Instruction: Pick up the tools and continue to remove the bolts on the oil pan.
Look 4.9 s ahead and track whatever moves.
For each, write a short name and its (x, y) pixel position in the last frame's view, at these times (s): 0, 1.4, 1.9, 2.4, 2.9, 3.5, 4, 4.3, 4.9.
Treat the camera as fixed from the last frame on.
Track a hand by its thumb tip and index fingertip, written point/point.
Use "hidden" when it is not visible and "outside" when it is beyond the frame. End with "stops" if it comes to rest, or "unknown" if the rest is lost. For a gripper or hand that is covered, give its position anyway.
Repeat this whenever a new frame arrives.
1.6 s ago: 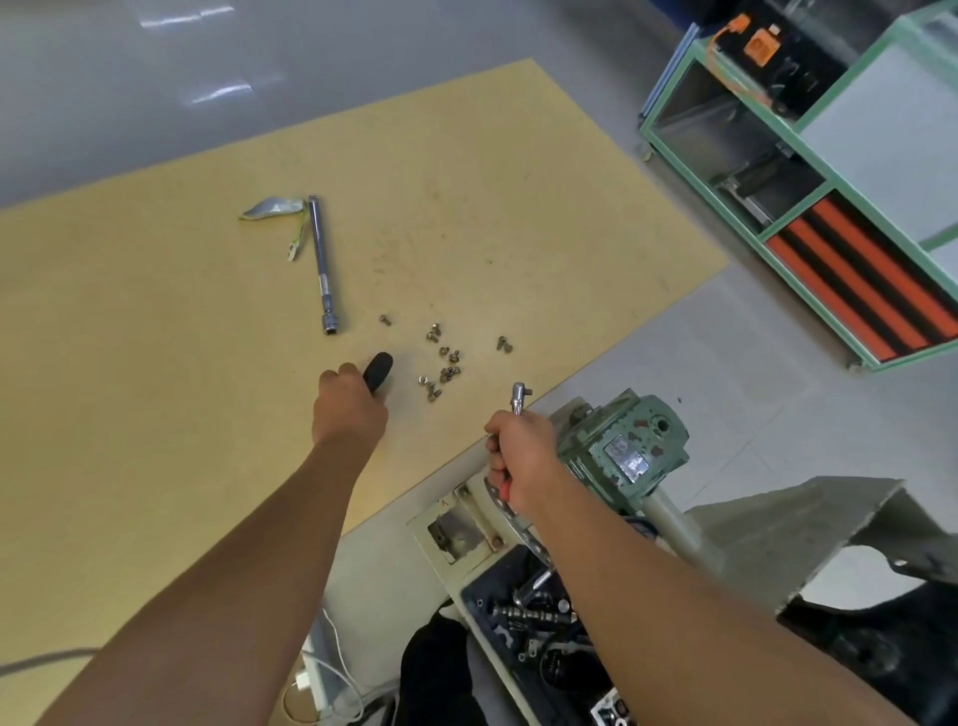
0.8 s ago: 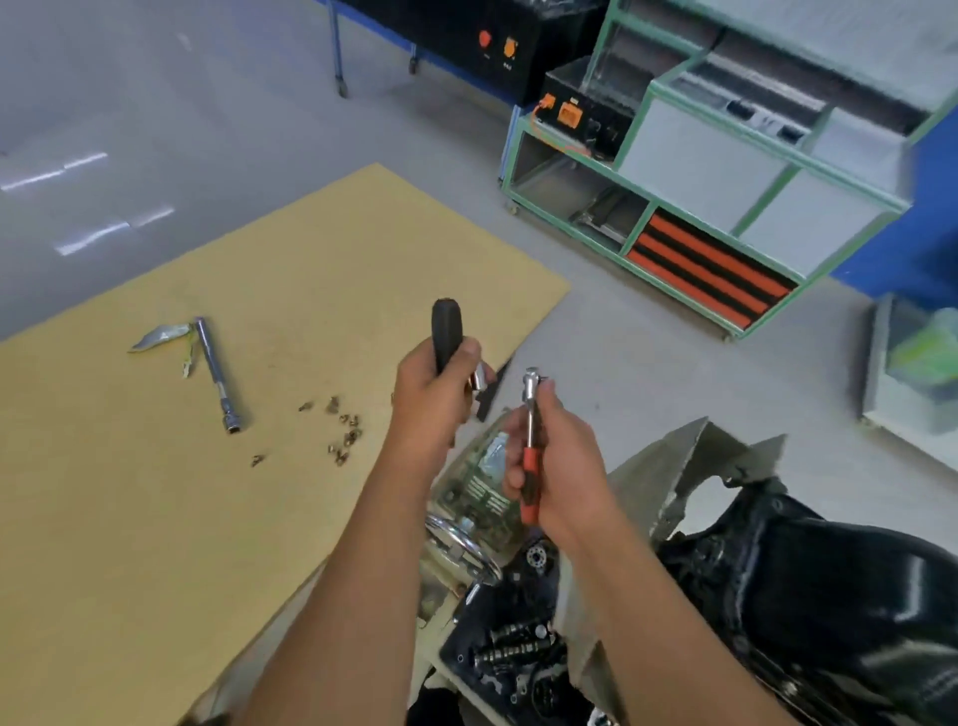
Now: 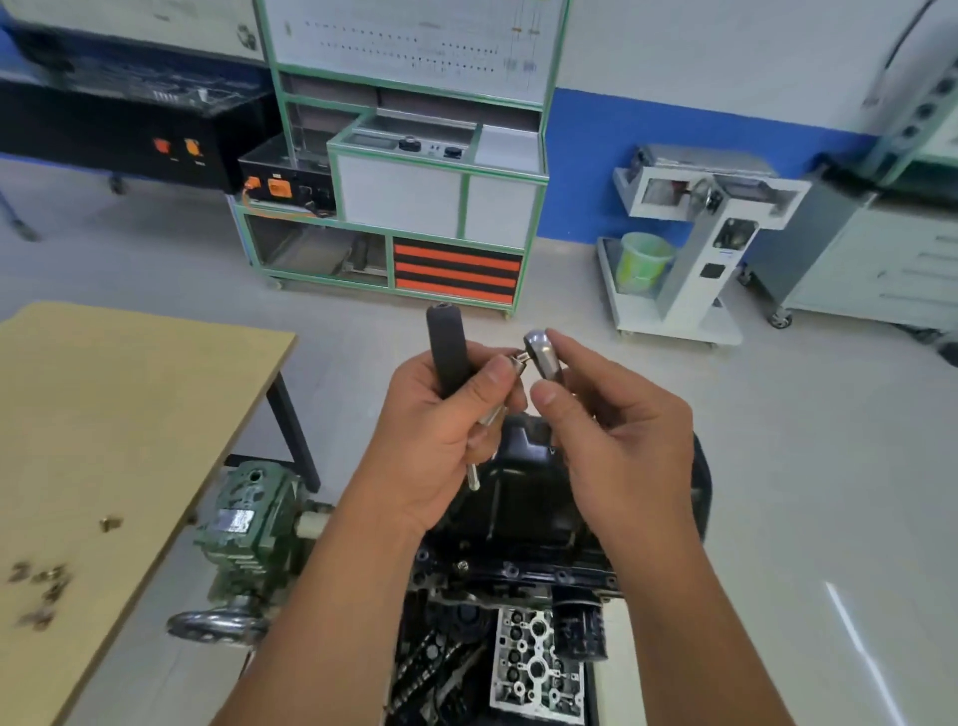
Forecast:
red-handled ratchet wrench: (548, 367) (411, 499) (454, 486) (447, 484) (498, 433) (499, 485) (558, 555) (578, 574) (560, 563)
black-handled socket driver: (454, 382) (245, 332) (266, 318) (271, 319) (443, 454) (467, 493) (495, 552) (513, 567) (516, 568)
chrome deep socket: (493, 410) (364, 438) (389, 436) (383, 440) hidden hidden (431, 550) (424, 562) (443, 577)
left hand: (508, 371)/(520, 378) (152, 273)/(260, 307) (182, 248)/(283, 311) (182, 265)/(291, 325) (447, 456)/(470, 444) (475, 498)/(496, 476) (427, 541)/(429, 537) (409, 559)/(428, 549) (447, 590)/(464, 560)
right hand: (537, 390)/(549, 332) (375, 458)/(363, 467) (416, 447)/(420, 493) (405, 444)/(406, 480) (505, 444)/(493, 415) (510, 504)/(495, 467) (524, 538)/(525, 552) (545, 552)/(541, 569) (528, 542)/(531, 565)

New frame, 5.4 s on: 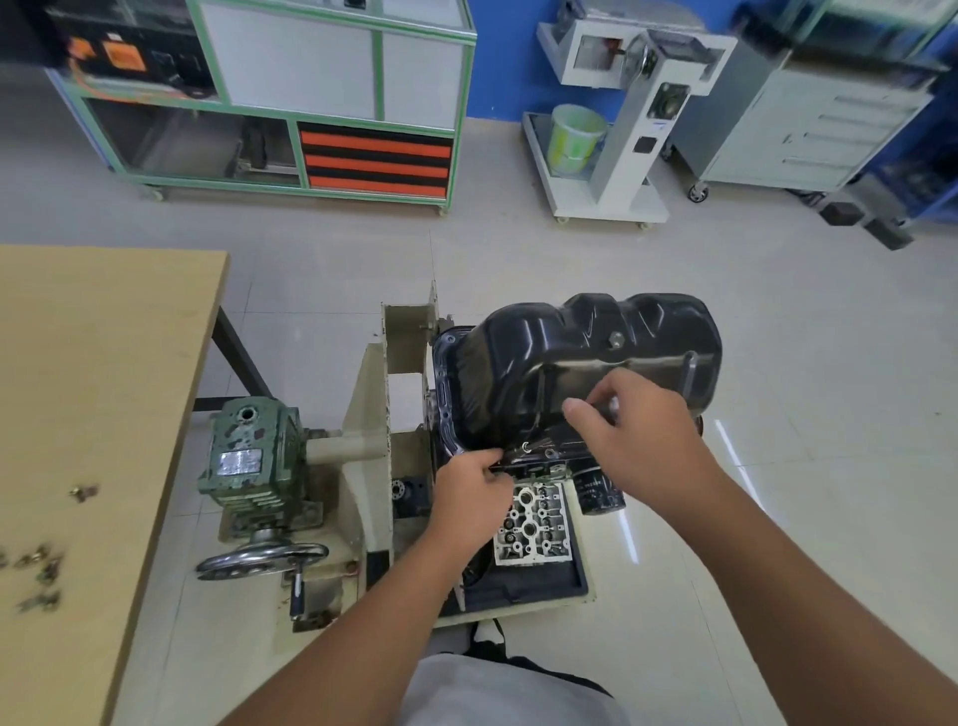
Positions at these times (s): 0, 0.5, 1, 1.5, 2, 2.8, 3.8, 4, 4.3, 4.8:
red-handled ratchet wrench: (614, 406) hidden hidden hidden (661, 353) (667, 365) (658, 345) (577, 395) (591, 357) (583, 400)
black-handled socket driver: (557, 436) (531, 417) (538, 413) (534, 422) (545, 414) (536, 423) (541, 425) (535, 405) (529, 398) (531, 391)
left hand: (498, 477)/(510, 450) (495, 478)/(505, 469) (498, 480)/(507, 452) (547, 436)/(547, 427) (554, 425)/(569, 424) (542, 426)/(552, 437) (564, 429)/(569, 439) (543, 415)/(542, 425) (536, 425)/(543, 416) (538, 417)/(553, 391)
right hand: (569, 398)/(592, 416) (528, 384)/(564, 401) (531, 375)/(563, 393) (542, 419)/(543, 412) (585, 415)/(540, 408) (549, 421)/(548, 417) (557, 426)/(532, 417) (534, 409)/(556, 394) (609, 345)/(615, 357) (590, 443)/(613, 439)

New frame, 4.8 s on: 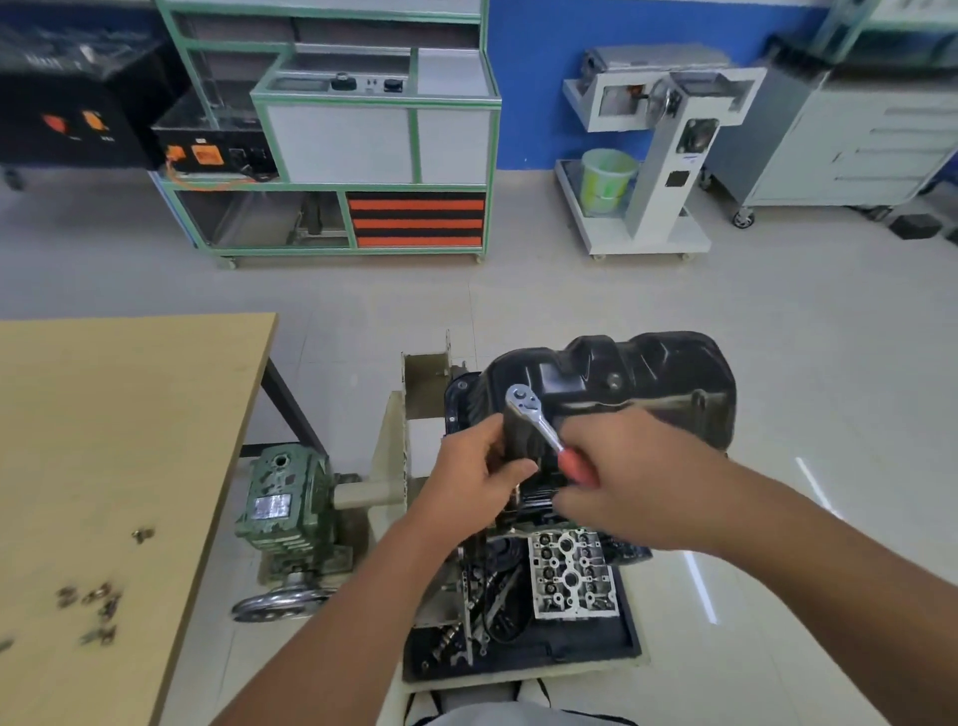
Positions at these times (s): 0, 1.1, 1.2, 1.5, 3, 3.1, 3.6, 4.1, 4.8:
red-handled ratchet wrench: (560, 448) (567, 475) (590, 447) (579, 445) (572, 465) (581, 413) (573, 434) hidden hidden
black-handled socket driver: (516, 439) (522, 447) (522, 452) (527, 458) (534, 472) (544, 455) (528, 455) (544, 459) (551, 461)
left hand: (534, 463)/(542, 437) (544, 465)/(553, 449) (541, 469)/(550, 447) (538, 473)/(548, 457) (556, 476)/(567, 466) (549, 474)/(562, 468) (541, 479)/(547, 460) (508, 513)/(495, 502) (525, 501)/(512, 510)
right hand: (568, 491)/(589, 488) (583, 530)/(588, 525) (605, 467)/(599, 466) (592, 456)/(595, 459) (580, 473)/(599, 479) (602, 397)/(602, 400) (588, 445)/(582, 433) (531, 428)/(559, 429) (572, 458)/(540, 452)

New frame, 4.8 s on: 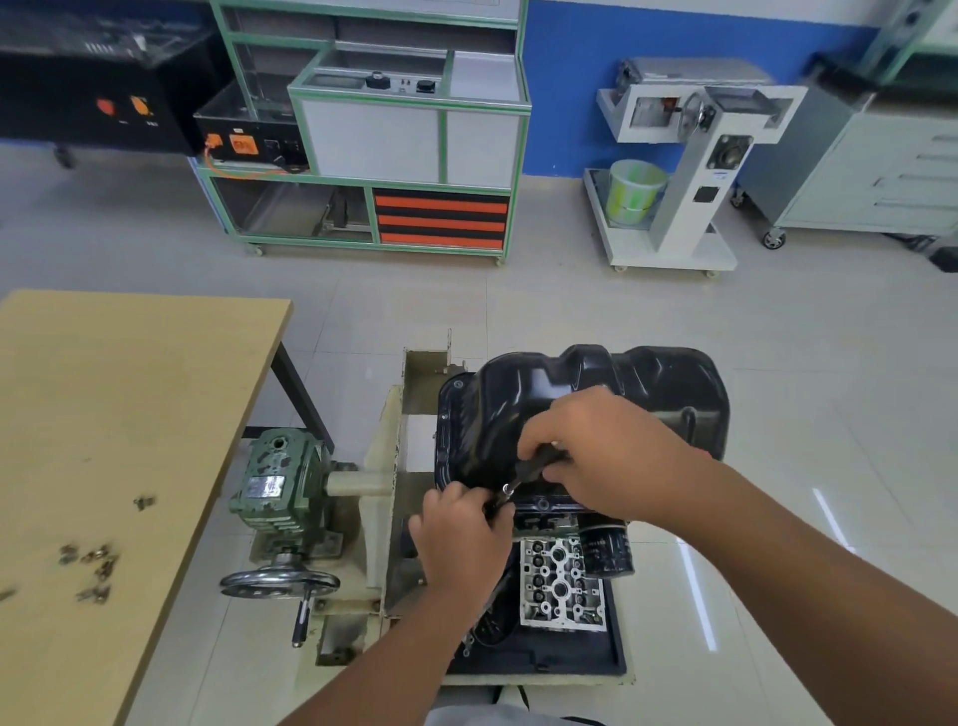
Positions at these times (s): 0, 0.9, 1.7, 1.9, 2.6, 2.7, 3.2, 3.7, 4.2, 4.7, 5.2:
red-handled ratchet wrench: hidden (707, 577) (696, 552) (692, 540) (583, 440) (584, 439) hidden hidden hidden (646, 414) hidden
black-handled socket driver: (533, 466) (585, 474) (572, 469) (558, 463) (538, 470) (538, 467) (532, 465) (518, 458) stops
chrome deep socket: (500, 498) (513, 493) (509, 503) (497, 503) (495, 503) (494, 500) (483, 501) (481, 500) (484, 499) (490, 498) (499, 499)
left hand: (507, 504)/(494, 511) (505, 504)/(493, 503) (496, 505)/(492, 503) (485, 508)/(499, 508) (476, 516)/(488, 508) (472, 519)/(486, 507) (459, 499)/(471, 493) (467, 494)/(473, 490) (478, 497)/(484, 492) (481, 498)/(488, 491) (476, 490)/(489, 492)
right hand: (549, 463)/(517, 455) (601, 478)/(604, 454) (587, 468)/(586, 449) (570, 458)/(565, 446) (534, 439)/(550, 452) (535, 437)/(551, 451) (522, 456)/(532, 455) (510, 461)/(491, 438) (496, 440)/(500, 429) (511, 461)/(492, 445) (506, 439)/(515, 436)

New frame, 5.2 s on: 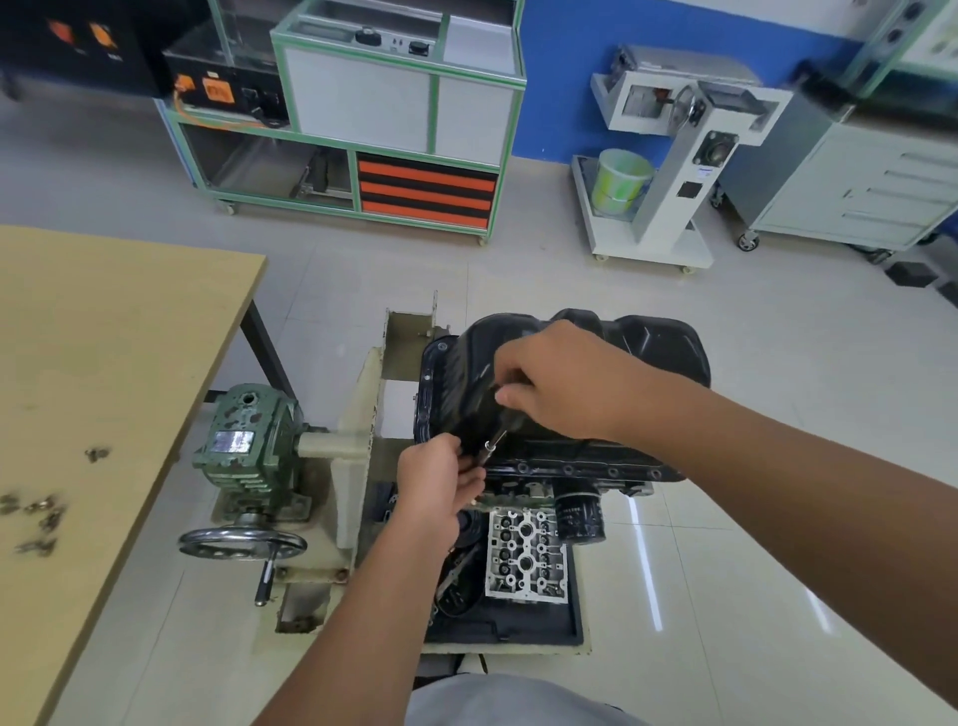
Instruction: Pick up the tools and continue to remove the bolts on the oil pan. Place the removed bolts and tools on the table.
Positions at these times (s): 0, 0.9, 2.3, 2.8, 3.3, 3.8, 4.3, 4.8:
red-handled ratchet wrench: hidden hidden (31, 584) (74, 583) (72, 568) outside (55, 566) (13, 603)
black-handled socket driver: (509, 421) (549, 422) outside outside (27, 494) outside outside outside
chrome deep socket: (484, 454) (491, 454) hidden hidden outside outside stops
left hand: (457, 449)/(470, 452) (472, 458)/(477, 454) outside outside outside outside outside outside
right hand: (496, 391)/(504, 389) (553, 415)/(561, 412) (1, 486)/(12, 503) (46, 492)/(61, 507) (78, 498)/(74, 503) outside (52, 535)/(49, 524) (59, 586)/(82, 578)

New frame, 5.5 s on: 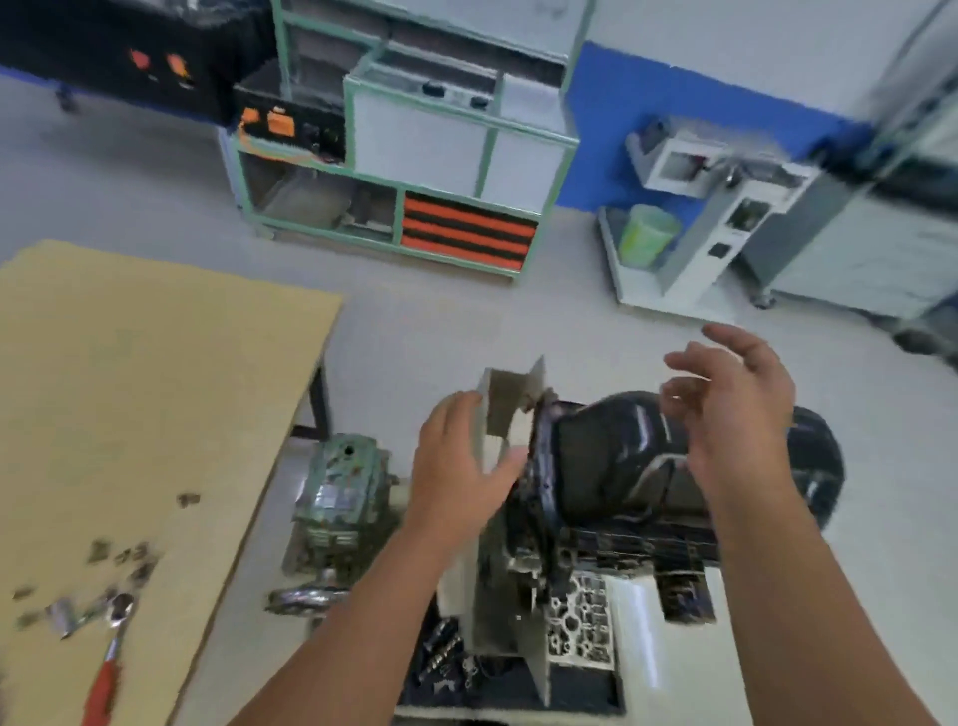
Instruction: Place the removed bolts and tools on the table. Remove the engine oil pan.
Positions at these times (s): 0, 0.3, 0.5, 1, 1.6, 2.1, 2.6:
black engine oil pan: (681, 472) (729, 471) (721, 471) (711, 477) (409, 411) (157, 391) (155, 393)
left hand: (520, 445)/(481, 395) (658, 407)/(620, 381) (653, 436)/(620, 393) (568, 445)/(588, 458) (269, 406)/(297, 417) (56, 384)/(51, 385) (77, 371)/(66, 367)
right hand: (684, 359)/(698, 334) (929, 413)/(916, 406) (858, 444)/(809, 436) (836, 455)/(787, 446) (471, 380)/(500, 320) (210, 365)/(249, 326) (227, 387)/(253, 343)

